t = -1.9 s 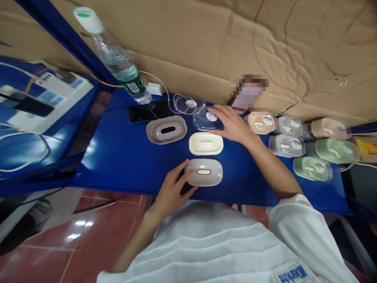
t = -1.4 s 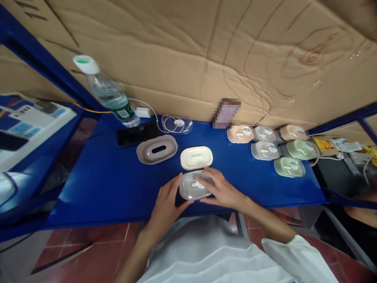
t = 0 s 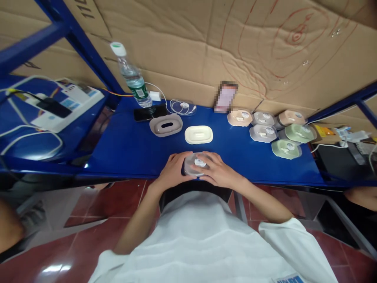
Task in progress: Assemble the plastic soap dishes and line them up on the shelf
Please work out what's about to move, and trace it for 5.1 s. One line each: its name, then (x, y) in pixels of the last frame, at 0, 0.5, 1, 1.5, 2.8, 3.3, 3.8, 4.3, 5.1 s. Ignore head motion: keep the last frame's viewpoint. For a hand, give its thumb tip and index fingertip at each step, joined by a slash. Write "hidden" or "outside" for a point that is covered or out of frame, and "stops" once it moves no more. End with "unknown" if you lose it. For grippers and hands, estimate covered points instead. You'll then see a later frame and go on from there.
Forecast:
clear plastic lid with sticker: (197, 163) (197, 164) (250, 125) (267, 114) stops
grey oval soap dish: (197, 166) (196, 166) (249, 127) (266, 117) stops
grey oval soap dish: (166, 125) (166, 125) (166, 125) (166, 125) (202, 134) (199, 133) (198, 136) stops
clear plastic lid with sticker: (184, 108) (184, 108) (184, 108) (184, 108) (184, 108) (184, 108) (184, 108) (186, 116) (197, 135)
left hand: (195, 177)/(193, 154) (196, 177)/(194, 153) (195, 173)/(195, 150) (194, 171)/(195, 153) (195, 128)/(198, 118) (192, 143)/(196, 134) (188, 128)/(191, 119) (184, 125)/(183, 114) (196, 149)/(200, 136)
right hand: (201, 178)/(191, 168) (201, 177)/(193, 165) (249, 136)/(252, 120) (268, 118)/(271, 110) (207, 146)/(205, 132) (207, 144)/(203, 132) (206, 144)/(201, 140) (205, 147)/(198, 141) (209, 140)/(206, 127)

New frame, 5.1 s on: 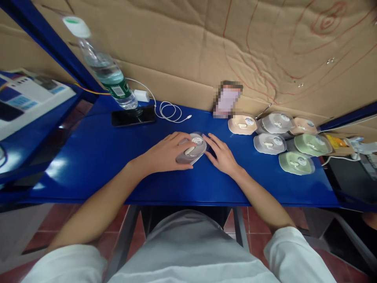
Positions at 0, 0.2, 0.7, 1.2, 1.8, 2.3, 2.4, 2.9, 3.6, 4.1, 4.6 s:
grey oval soap dish: (192, 150) (194, 148) (196, 141) (198, 142) (199, 143) (202, 152) stops
clear plastic lid with sticker: (191, 147) (193, 145) (196, 138) (198, 140) (199, 140) (202, 149) stops
left hand: (189, 166)/(195, 149) (190, 162)/(197, 148) (190, 149)/(192, 137) (192, 153)/(195, 139) (192, 154)/(191, 134) (196, 163)/(198, 142) (197, 163)/(198, 142) (199, 168)/(199, 145) (199, 168)/(199, 145) (198, 167)/(199, 145) (197, 165)/(198, 144)
right hand: (206, 153)/(202, 137) (207, 153)/(203, 137) (208, 152)/(203, 138) (210, 149)/(205, 139) (206, 154)/(204, 140) (202, 162)/(197, 149) (203, 162)/(198, 149) (206, 161)/(200, 149) (205, 162)/(199, 148) (205, 162)/(200, 147) (208, 160)/(200, 148)

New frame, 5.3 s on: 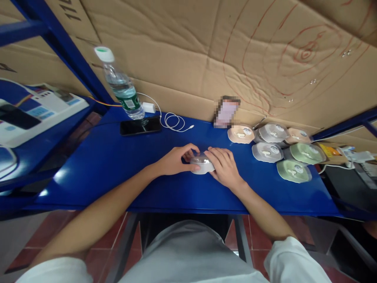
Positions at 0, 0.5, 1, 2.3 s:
grey oval soap dish: (203, 164) (205, 159) (204, 154) (246, 130)
clear plastic lid with sticker: (203, 160) (205, 155) (204, 151) (248, 127)
left hand: (200, 170)/(199, 154) (201, 161)/(204, 147) (199, 162)/(202, 144) (196, 149)/(196, 151)
right hand: (209, 165)/(203, 152) (215, 161)/(208, 149) (208, 165)/(202, 149) (252, 139)/(250, 127)

